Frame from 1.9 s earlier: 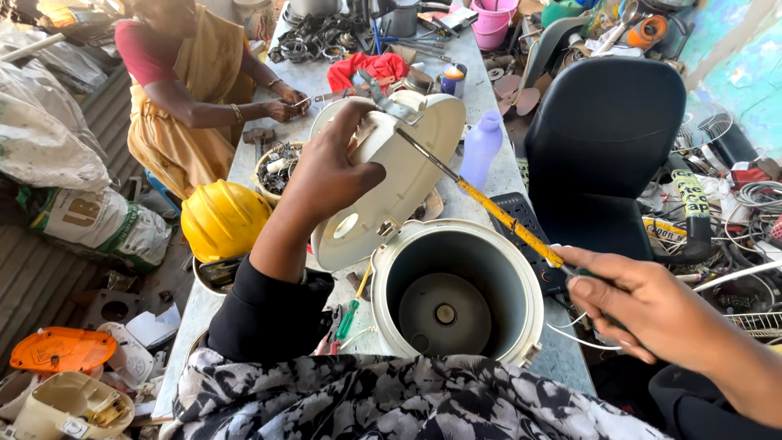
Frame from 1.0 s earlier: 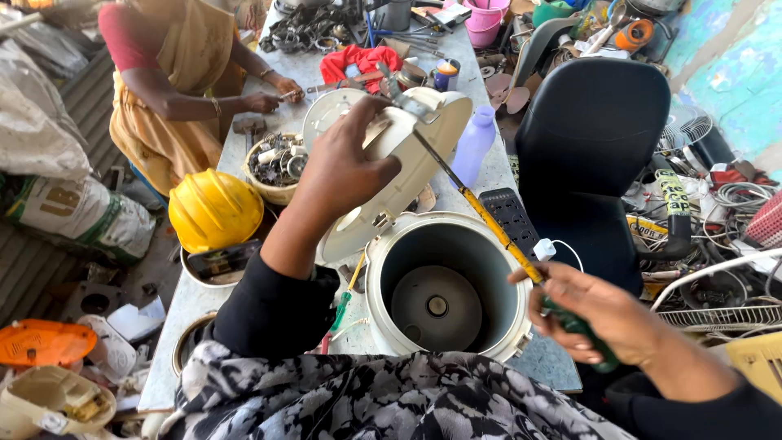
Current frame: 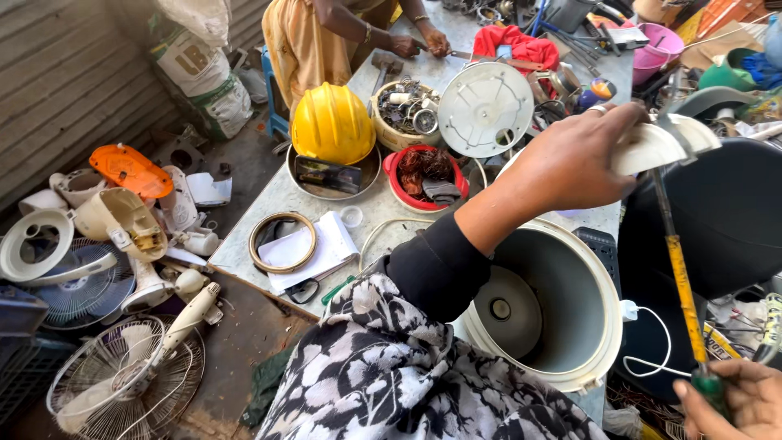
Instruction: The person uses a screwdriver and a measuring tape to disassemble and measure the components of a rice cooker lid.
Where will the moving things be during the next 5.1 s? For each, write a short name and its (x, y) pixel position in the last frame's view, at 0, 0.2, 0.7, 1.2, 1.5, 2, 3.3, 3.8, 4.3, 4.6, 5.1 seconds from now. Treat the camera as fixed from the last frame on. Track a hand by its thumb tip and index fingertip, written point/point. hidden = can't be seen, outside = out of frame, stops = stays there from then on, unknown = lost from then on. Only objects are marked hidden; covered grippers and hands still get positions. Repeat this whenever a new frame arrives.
long screwdriver with yellow shaft and green handle: (684, 291) (707, 287) (681, 292) (659, 287) (665, 283) (647, 262) (640, 270) (647, 279) (675, 274) (664, 284) (661, 278)
cream rice cooker lid: (611, 161) (613, 158) (613, 163) (605, 158) (583, 158) (572, 166) (577, 164) (590, 154) (599, 162) (598, 171) (599, 174)
left hand: (630, 177)/(639, 106) (629, 175)/(642, 105) (628, 179)/(640, 112) (622, 178)/(634, 106) (587, 154)/(601, 99) (578, 146)/(595, 84) (580, 149)/(598, 89) (597, 157)/(616, 96) (609, 175)/(630, 110) (599, 168)/(621, 101) (599, 169)/(625, 102)
right hand: (688, 380)/(719, 362) (710, 373)/(731, 353) (681, 379)/(712, 373) (676, 385)/(663, 352) (676, 383)/(672, 345) (658, 357)/(676, 323) (685, 360)/(659, 325) (681, 358)/(661, 322) (685, 366)/(697, 340) (686, 379)/(677, 331) (699, 372)/(670, 336)

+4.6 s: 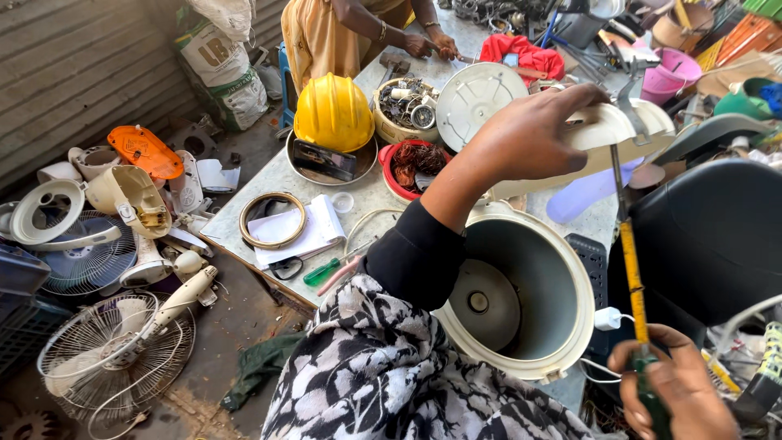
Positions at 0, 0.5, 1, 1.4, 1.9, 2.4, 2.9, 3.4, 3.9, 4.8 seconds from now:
long screwdriver with yellow shaft and green handle: (634, 279) (634, 275) (630, 273) (588, 274) (587, 275) (615, 280) (626, 274) stops
cream rice cooker lid: (574, 159) (575, 162) (581, 158) (570, 163) (566, 157) (578, 153) (566, 161) (556, 164) stops
left hand: (575, 155)/(599, 94) (574, 156)/(603, 94) (574, 166)/(603, 104) (565, 154)/(592, 96) (566, 154)/(589, 99) (587, 164)/(609, 104) (571, 153)/(592, 95) (562, 148)/(587, 91) (561, 149)/(585, 93) (562, 150)/(583, 97)
right hand: (646, 370)/(643, 326) (661, 367)/(638, 333) (631, 355)/(651, 336) (601, 355)/(581, 328) (610, 339)/(571, 324) (601, 356)/(622, 333) (616, 354)/(648, 332) (612, 347)/(640, 325) (616, 346)/(645, 324) (637, 362)/(664, 350)

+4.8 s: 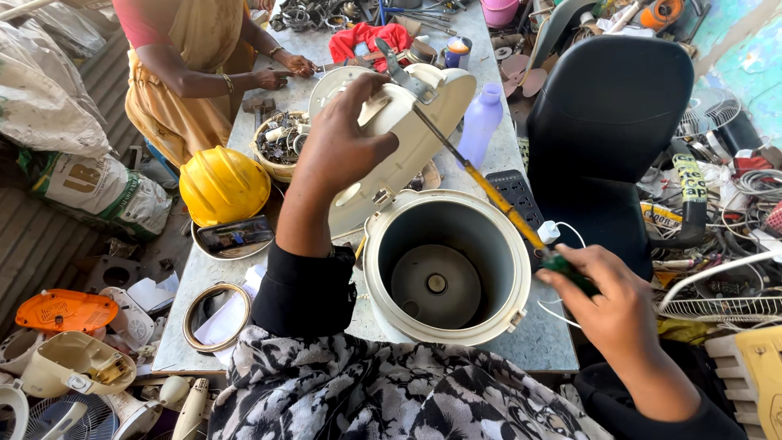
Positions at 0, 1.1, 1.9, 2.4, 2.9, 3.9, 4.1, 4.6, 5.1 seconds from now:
long screwdriver with yellow shaft and green handle: (507, 210) (549, 210) (545, 219) (532, 232) (545, 231) (529, 237) (533, 231) (526, 241) (533, 241)
cream rice cooker lid: (398, 152) (416, 133) (420, 143) stops
left hand: (389, 138)/(381, 81) (430, 145)/(418, 87) (435, 152)/(424, 97) (440, 156)/(428, 99) (437, 157)/(430, 99) (436, 157)/(426, 98) (439, 158)/(428, 98) stops
right hand: (553, 279)/(567, 258) (587, 286)/(601, 260) (564, 284)/(579, 264) (552, 292)/(553, 271) (578, 294)/(564, 284) (545, 302)/(550, 282) (547, 303)/(559, 287) (552, 307)/(538, 288) (567, 297)/(535, 306)

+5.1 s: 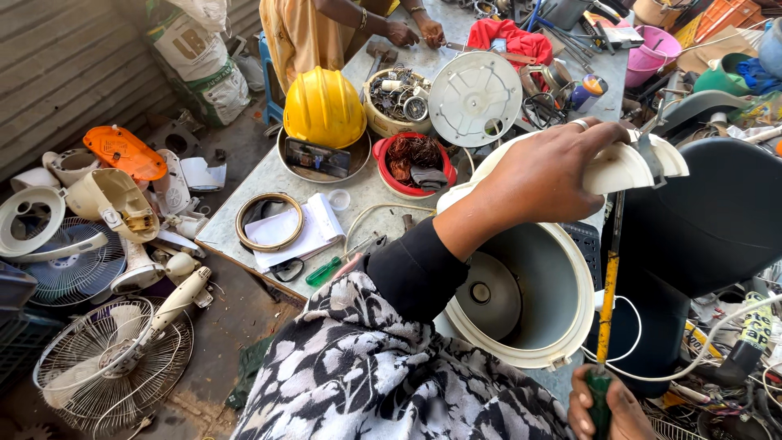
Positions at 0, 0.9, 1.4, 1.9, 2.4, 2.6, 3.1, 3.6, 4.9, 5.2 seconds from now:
long screwdriver with yellow shaft and green handle: (607, 308) (613, 302) (600, 305) (597, 306) (571, 285) (574, 284) (564, 281) (563, 281) (594, 282) (616, 295)
cream rice cooker lid: (580, 171) (574, 179) (577, 174) (577, 173) (568, 167) (563, 174) (560, 173) (557, 173) (571, 182) (592, 177)
left hand: (596, 197)/(624, 134) (588, 201)/(620, 136) (592, 201)/(624, 139) (588, 197)/(616, 140) (563, 173)/(592, 115) (560, 170)/(592, 106) (548, 160)/(576, 99) (543, 160)/(572, 99) (557, 173)/(587, 108) (577, 191)/(610, 128)
right hand: (618, 377)/(576, 368) (608, 384)/(601, 353) (612, 374)/(574, 365) (582, 385)/(583, 364) (593, 368)/(548, 357) (591, 366)/(571, 340) (563, 375)/(572, 338) (576, 370)/(565, 334) (610, 356)/(617, 326) (607, 370)/(635, 358)

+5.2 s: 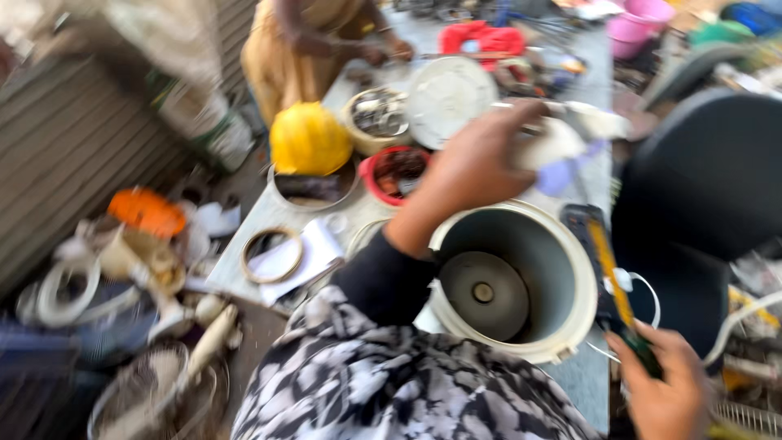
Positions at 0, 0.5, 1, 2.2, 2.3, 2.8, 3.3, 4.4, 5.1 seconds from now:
long screwdriver with yellow shaft and green handle: (608, 269) (626, 286) (631, 289) (629, 292) (623, 293) (628, 289) (621, 290) (630, 293) (619, 293)
cream rice cooker lid: (538, 156) (528, 167) stops
left hand: (527, 172)/(543, 107) (552, 195)/(564, 126) (552, 194)/(564, 127) (548, 195)/(565, 131) (548, 195)/(564, 130) (543, 194)/(559, 131) (548, 201)/(564, 132) stops
right hand: (613, 348)/(640, 330) (619, 361)/(625, 353) (666, 361)/(627, 350) (647, 368)/(618, 357) (656, 364)/(608, 360) (641, 370)/(632, 357) (618, 358)/(640, 341) (633, 366)/(630, 355) (621, 374)/(606, 366)

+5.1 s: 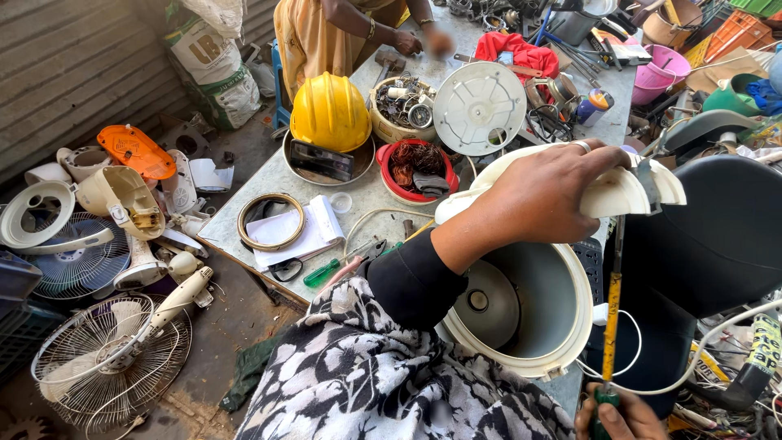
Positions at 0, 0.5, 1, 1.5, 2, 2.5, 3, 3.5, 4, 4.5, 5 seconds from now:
right hand: (600, 401)/(585, 391) (585, 395)/(608, 382) (615, 405)/(577, 387) (589, 401)/(592, 382) (623, 405)/(583, 382) (608, 393)/(587, 375) (599, 394)/(600, 384) (593, 397)/(602, 380) (627, 403)/(584, 391) (601, 401)/(592, 386) (626, 400)/(585, 401)

